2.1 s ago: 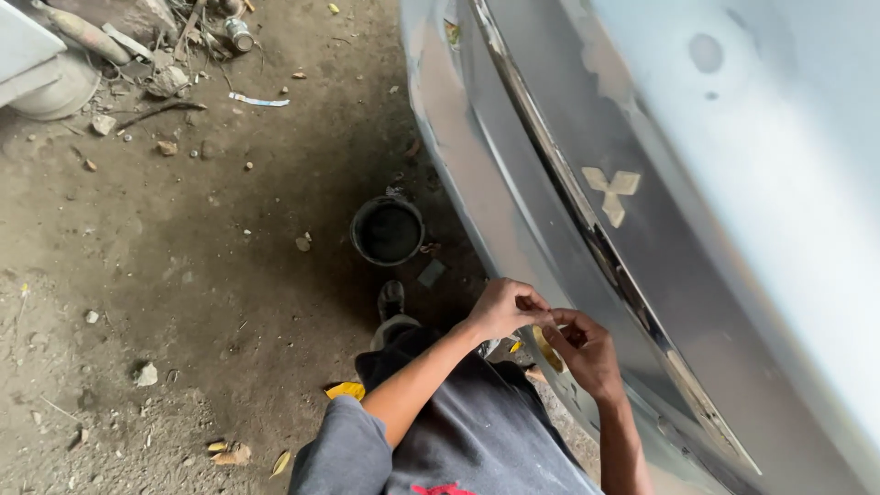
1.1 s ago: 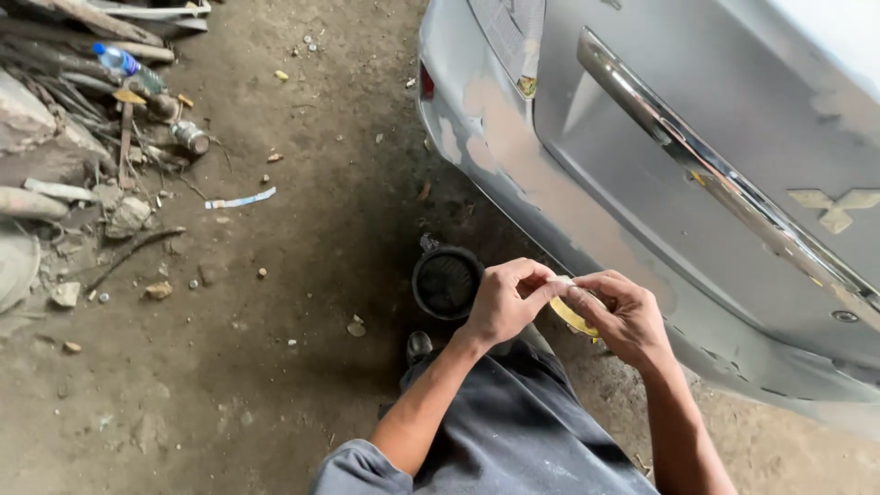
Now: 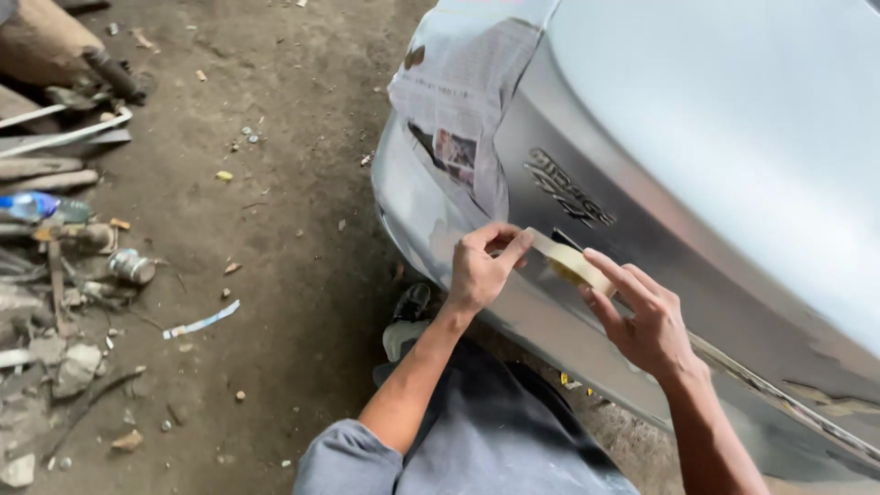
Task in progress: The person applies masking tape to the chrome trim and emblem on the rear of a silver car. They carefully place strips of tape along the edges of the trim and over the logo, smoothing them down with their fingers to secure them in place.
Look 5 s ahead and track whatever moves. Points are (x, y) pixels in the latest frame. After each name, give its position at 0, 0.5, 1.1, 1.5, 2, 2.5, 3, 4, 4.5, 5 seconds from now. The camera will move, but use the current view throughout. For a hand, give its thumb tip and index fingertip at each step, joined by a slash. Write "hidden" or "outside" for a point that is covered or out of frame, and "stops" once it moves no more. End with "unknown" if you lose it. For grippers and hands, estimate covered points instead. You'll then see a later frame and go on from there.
roll of masking tape: (577, 269) (589, 203) (581, 196) (581, 193) hidden hidden hidden (568, 195) stops
left hand: (530, 234)/(527, 239) (540, 138)/(536, 143) (538, 129)/(535, 133) (560, 146)/(536, 141) (536, 131)/(528, 127) (523, 133)/(517, 134) (510, 136)/(525, 112) (499, 145)/(517, 114) (509, 135)/(508, 114) (517, 132)/(511, 119)
right hand: (584, 293)/(589, 251) (585, 201)/(572, 168) (581, 187)/(572, 155) (587, 185)/(568, 147) (585, 184)/(568, 142) (579, 182)/(558, 138) (565, 187)/(556, 143) (559, 198)/(556, 152) (558, 193)/(557, 151) (560, 190)/(564, 157)

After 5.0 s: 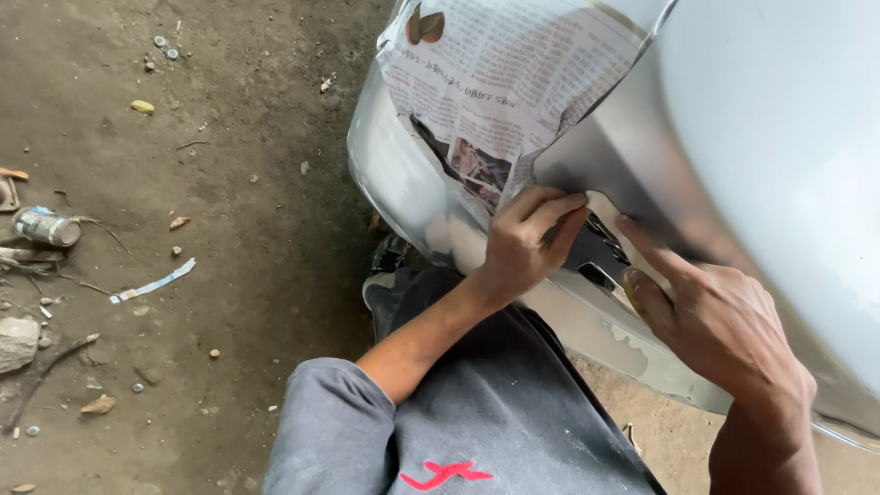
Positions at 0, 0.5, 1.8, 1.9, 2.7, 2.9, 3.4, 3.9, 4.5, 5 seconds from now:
roll of masking tape: (638, 289) (644, 295) (641, 288) (634, 292) (655, 298) (655, 297) (667, 301) (661, 307) hidden hidden
left hand: (584, 209)/(580, 195) (593, 229)/(599, 204) (577, 230)/(620, 199) (577, 230)/(623, 207) (571, 218)/(614, 204) (568, 216)/(627, 211) (573, 223)/(615, 214) (579, 238)/(619, 237) (618, 272)/(643, 261) (621, 271)/(647, 261)
right hand: (626, 280)/(629, 228) (639, 273)/(637, 217) (633, 278)/(639, 222) (643, 289)/(647, 239) (664, 311)/(654, 309) (670, 308)/(663, 320) (682, 318)/(668, 298) (673, 319)/(670, 310) (671, 315)/(668, 308) (690, 340)/(675, 284)

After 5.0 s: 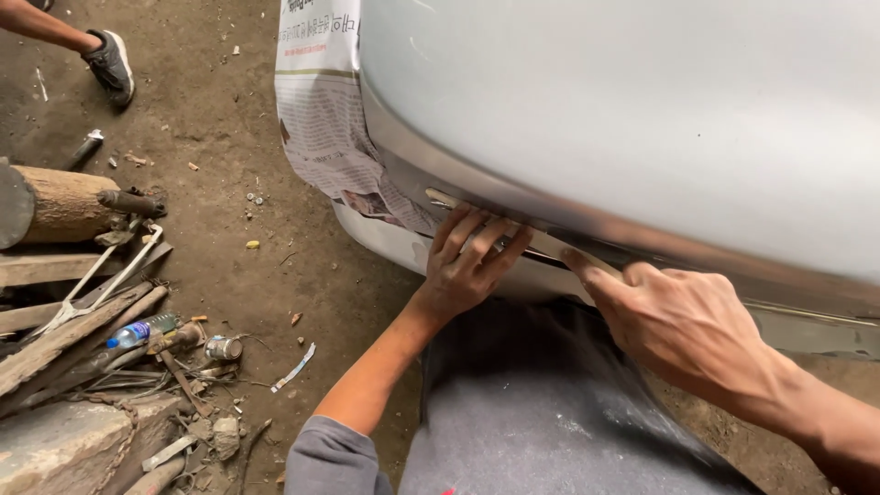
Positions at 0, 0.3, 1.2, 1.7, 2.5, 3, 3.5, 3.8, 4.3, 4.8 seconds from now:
roll of masking tape: hidden hidden (586, 298) (556, 296) (533, 276) (498, 273) (476, 274) (466, 250) (460, 222) (462, 218)
left hand: (517, 248)/(532, 229) (515, 245)/(532, 229) (515, 231)/(527, 221) (501, 234)/(523, 225) unknown
right hand: (606, 291)/(565, 241) (606, 282)/(581, 244) (586, 273)/(569, 245) (562, 273)/(555, 241) (564, 251)/(555, 274) (529, 258)/(528, 222) (512, 254)/(495, 254) (503, 247)/(510, 221) (484, 234)/(511, 208) (493, 248)/(512, 221)

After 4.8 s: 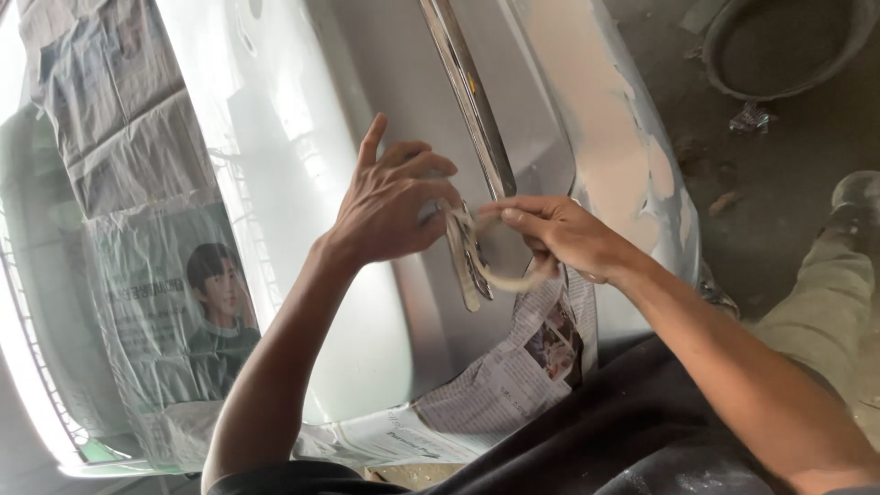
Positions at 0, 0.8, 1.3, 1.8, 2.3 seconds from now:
roll of masking tape: (506, 253) (457, 182) (456, 173) (452, 178) (523, 150)
left hand: (436, 211)/(448, 213) (445, 238)/(430, 220) (440, 236)/(432, 221) (441, 245)/(429, 218) (430, 196)/(411, 200)
right hand: (511, 209)/(484, 209) (443, 211)/(459, 190) (453, 193)/(452, 186) (436, 199)/(443, 194) (507, 158)/(512, 151)

